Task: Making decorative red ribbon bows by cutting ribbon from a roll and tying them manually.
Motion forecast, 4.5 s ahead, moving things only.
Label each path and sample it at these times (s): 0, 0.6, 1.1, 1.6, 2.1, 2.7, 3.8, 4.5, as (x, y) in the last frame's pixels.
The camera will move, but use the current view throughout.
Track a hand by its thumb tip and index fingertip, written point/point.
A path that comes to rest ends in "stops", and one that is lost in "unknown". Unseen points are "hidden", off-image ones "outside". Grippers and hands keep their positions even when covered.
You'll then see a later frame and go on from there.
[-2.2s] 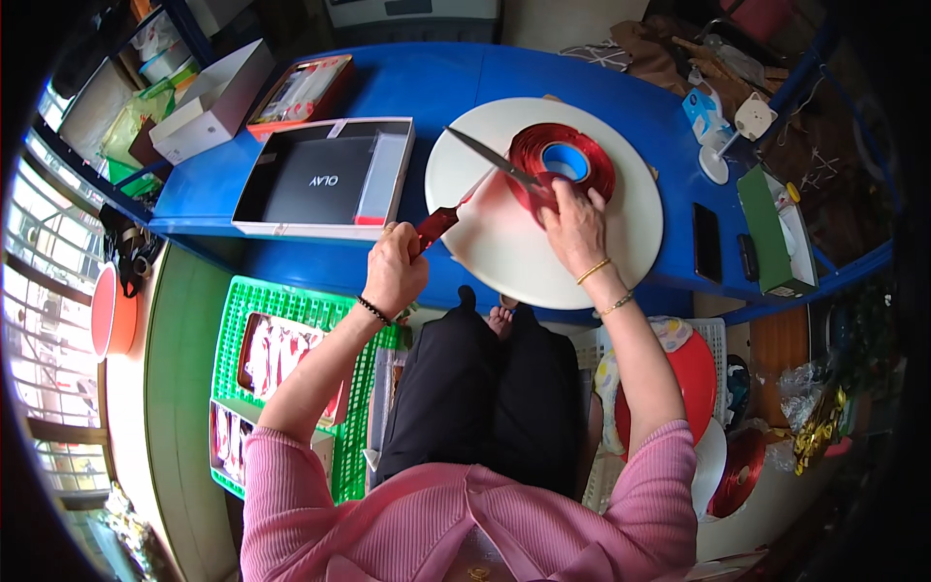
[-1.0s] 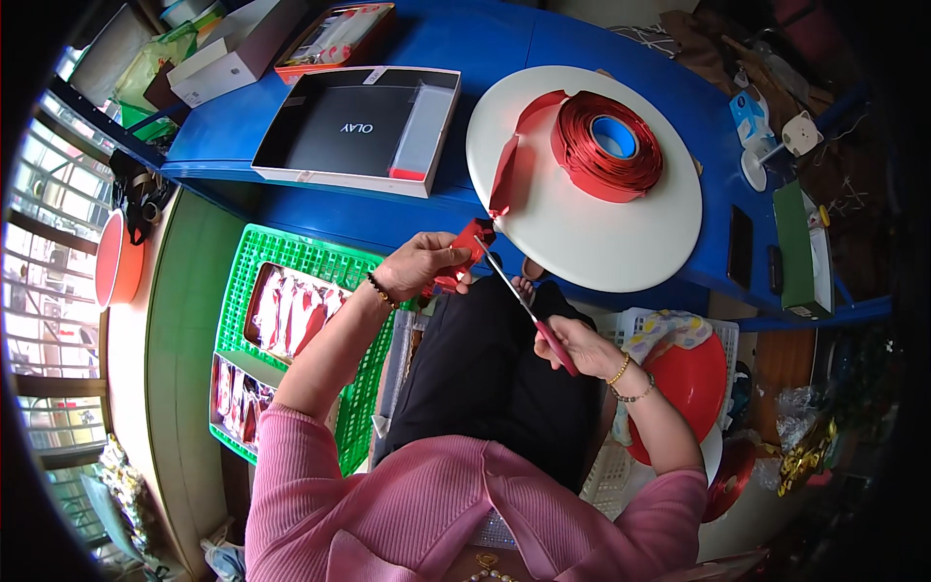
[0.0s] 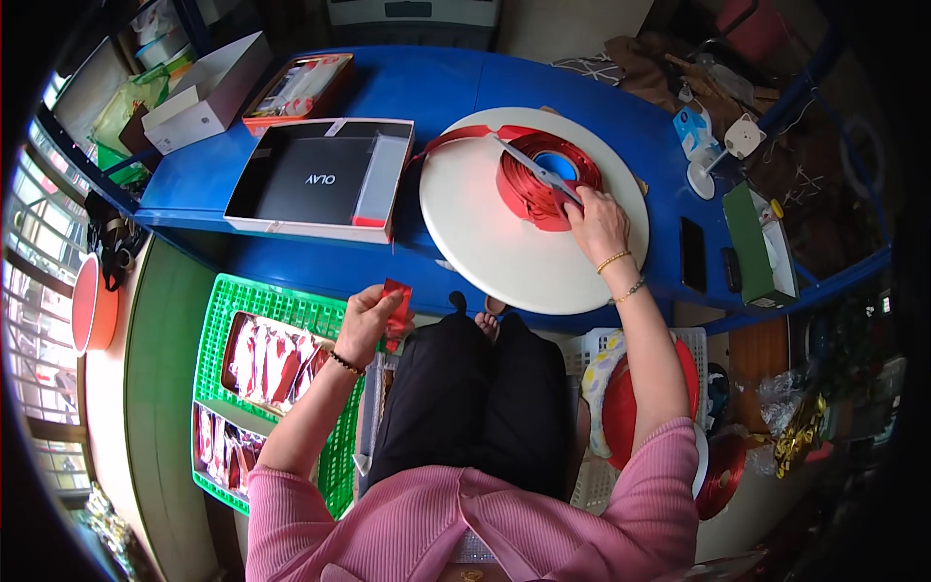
length of red ribbon: (396, 308) (374, 297) (428, 370) (404, 213) (319, 223) (430, 248) (383, 216) (410, 244)
left hand: (399, 292)/(406, 300) (353, 280)/(380, 266) (413, 381)/(439, 267) (433, 175)/(460, 225) (268, 95)/(318, 114) (452, 257)/(462, 272) (403, 205)/(431, 234) (421, 264)/(443, 243)
right hand: (569, 205)/(581, 193) (390, 353)/(402, 339) (450, 361)/(469, 351) (432, 372)/(459, 270) (409, 344)/(405, 331) (450, 257)/(455, 216) (419, 314)/(415, 234) (440, 227)/(430, 215)

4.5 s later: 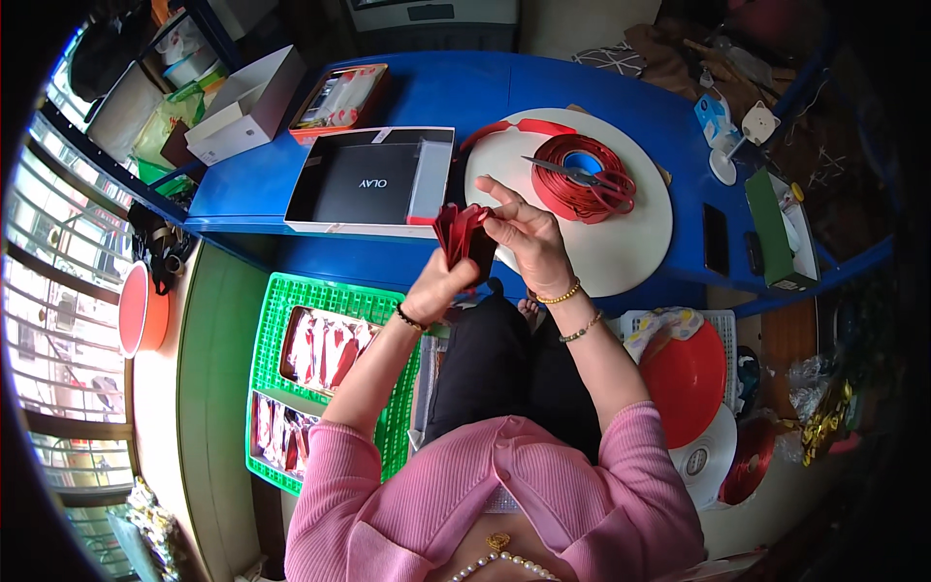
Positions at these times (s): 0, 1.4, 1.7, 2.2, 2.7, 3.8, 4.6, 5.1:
length of red ribbon: (464, 240) (403, 242) (400, 221) (479, 264) (447, 266) (504, 322) (498, 385) (497, 387)
left hand: (475, 256)/(490, 237) (381, 189)/(398, 188) (401, 197)/(424, 210) (498, 281)/(508, 282) (454, 250)/(468, 252) (514, 339)/(523, 359) (504, 380)/(514, 366) (508, 387)/(520, 380)
right hand: (489, 225)/(480, 216) (487, 333)/(478, 325) (503, 303)/(497, 283) (494, 245)/(487, 238) (507, 340)/(499, 301) (507, 312)/(500, 292) (504, 360)/(505, 339) (501, 368)/(490, 355)

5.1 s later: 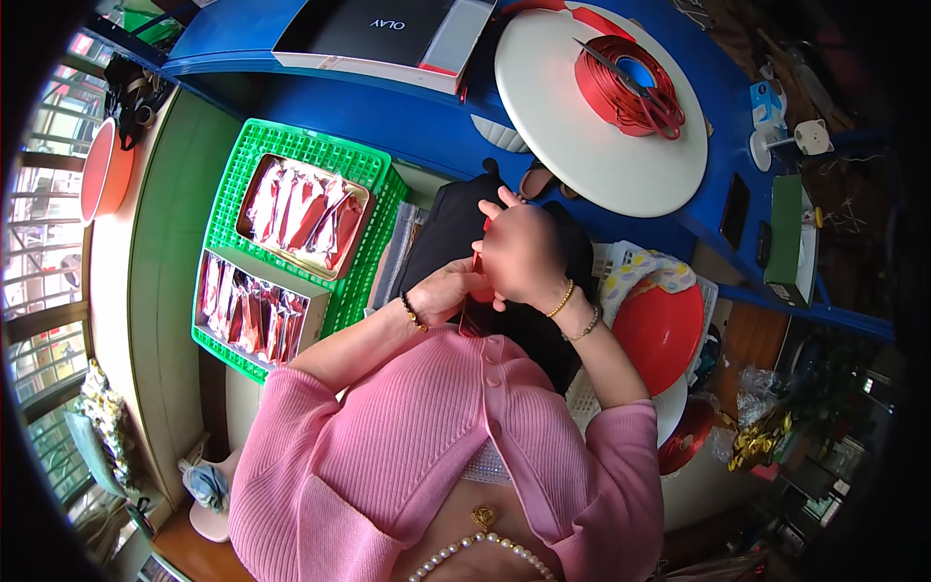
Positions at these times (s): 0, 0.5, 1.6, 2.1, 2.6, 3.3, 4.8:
length of red ribbon: (479, 279) (489, 254) (477, 257) (492, 216) (478, 246) (483, 258) (481, 226)
left hand: (491, 282)/(505, 277) (496, 258)/(509, 258) (492, 248)/(504, 246) (482, 238)/(492, 231) (489, 263)/(488, 209) (493, 243)/(504, 244) (484, 207)/(495, 206)
right hand: (488, 259)/(481, 241) (511, 234)/(513, 221) (511, 228)/(521, 231) (487, 227)/(514, 216) (511, 215)/(517, 212) (495, 237)/(505, 234) (476, 261)/(473, 259)

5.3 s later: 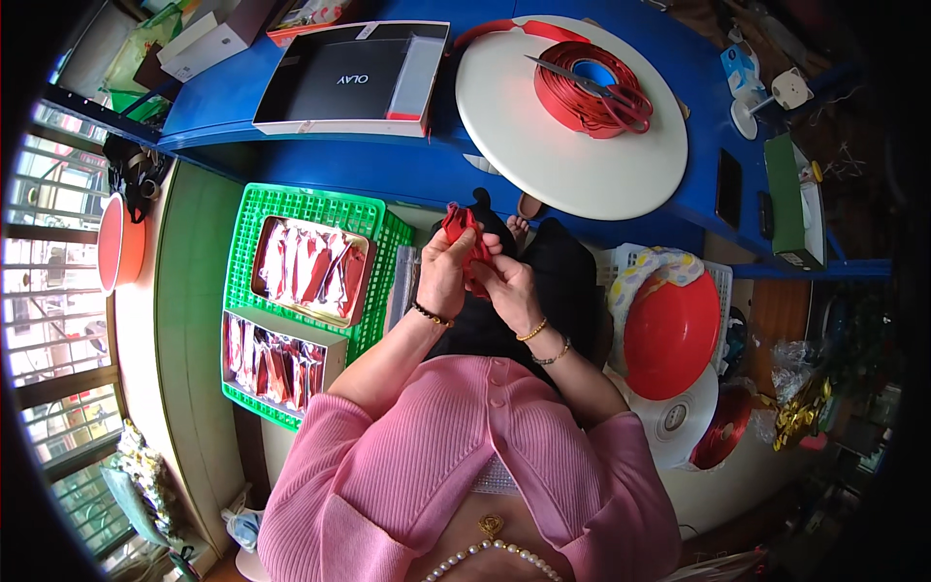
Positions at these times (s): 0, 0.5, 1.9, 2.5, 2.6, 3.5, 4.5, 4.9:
length of red ribbon: (467, 244) (473, 254) (501, 228) (516, 241) (517, 244) (494, 235) (484, 246) (491, 245)
clear plastic sleeve: hidden hidden hidden (398, 77) (391, 72) (450, 178) (468, 234) (472, 215)
left hand: (466, 228)/(476, 225) (457, 210)/(471, 212) (389, 103)/(387, 107) (377, 96)/(373, 94) (376, 80)/(376, 85) (445, 196)/(445, 203) (461, 213)/(479, 229) (478, 234)/(489, 243)
right hand: (473, 266)/(469, 268) (471, 273)/(478, 275) (510, 255)/(516, 253) (523, 271)/(528, 267) (526, 273)/(529, 270) (510, 264)/(514, 260) (499, 271)/(503, 270) (503, 271)/(505, 271)

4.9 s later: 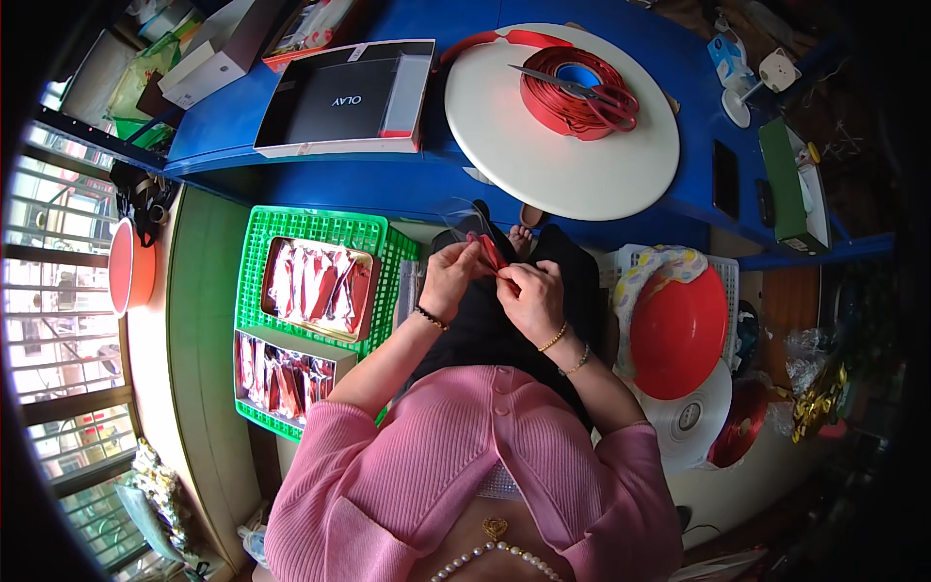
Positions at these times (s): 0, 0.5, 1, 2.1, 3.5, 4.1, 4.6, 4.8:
length of red ribbon: (489, 253) (490, 267) (477, 260) (462, 246) stops
clear plastic sleeve: (468, 226) (453, 202) (447, 208) (461, 245) (464, 260) (468, 255) (464, 263) (463, 265)
left hand: (475, 244)/(487, 252) (469, 217)/(481, 214) (461, 222)/(474, 220) (477, 254)/(497, 256) (467, 286)/(468, 298) (470, 279)/(470, 290) (454, 283)/(456, 293) (453, 286)/(455, 296)
right hand: (502, 278)/(504, 278) (489, 299)/(505, 254) (499, 290)/(492, 275) (492, 287)/(488, 268) (484, 315)/(491, 296) (466, 318)/(476, 311) (657, 284)/(658, 286) (641, 317)/(645, 324)

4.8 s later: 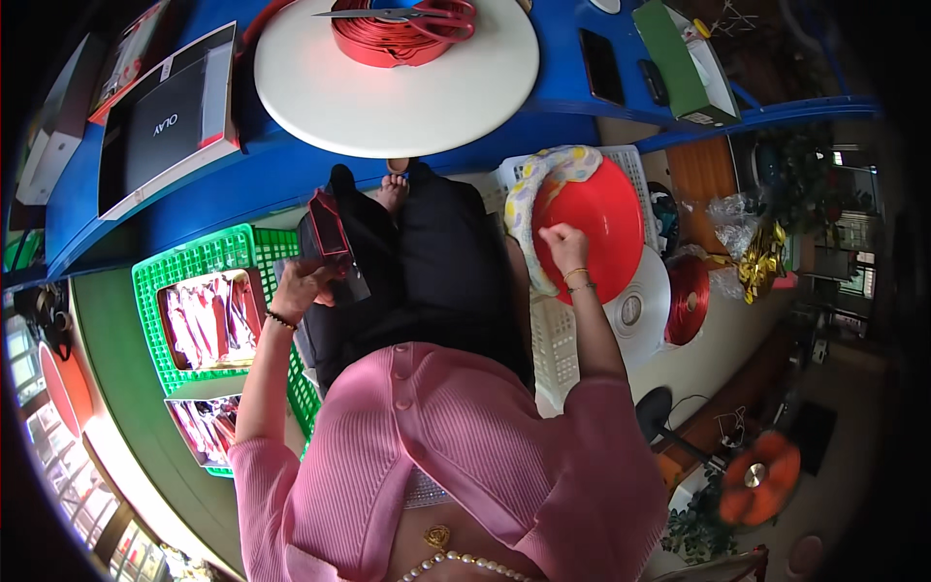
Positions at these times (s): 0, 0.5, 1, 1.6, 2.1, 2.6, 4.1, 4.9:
red-handled scissors: (404, 15) (404, 15) (404, 15) (404, 15) (404, 15) (404, 15) (404, 15) (412, 32)
left hand: (330, 269)/(337, 279) (328, 280)/(337, 289) (334, 274)/(340, 283) (322, 281)/(311, 280) (341, 313)/(342, 296) (342, 290)/(336, 295) (192, 265)/(170, 256) (280, 39)/(280, 46)
right hand: (545, 229)/(552, 235) (546, 250)/(536, 262) (474, 243)/(472, 228) (371, 291)/(363, 288) (370, 284)/(367, 283) (365, 283)/(366, 280) (423, 168)/(424, 162) (464, 56)/(465, 41)

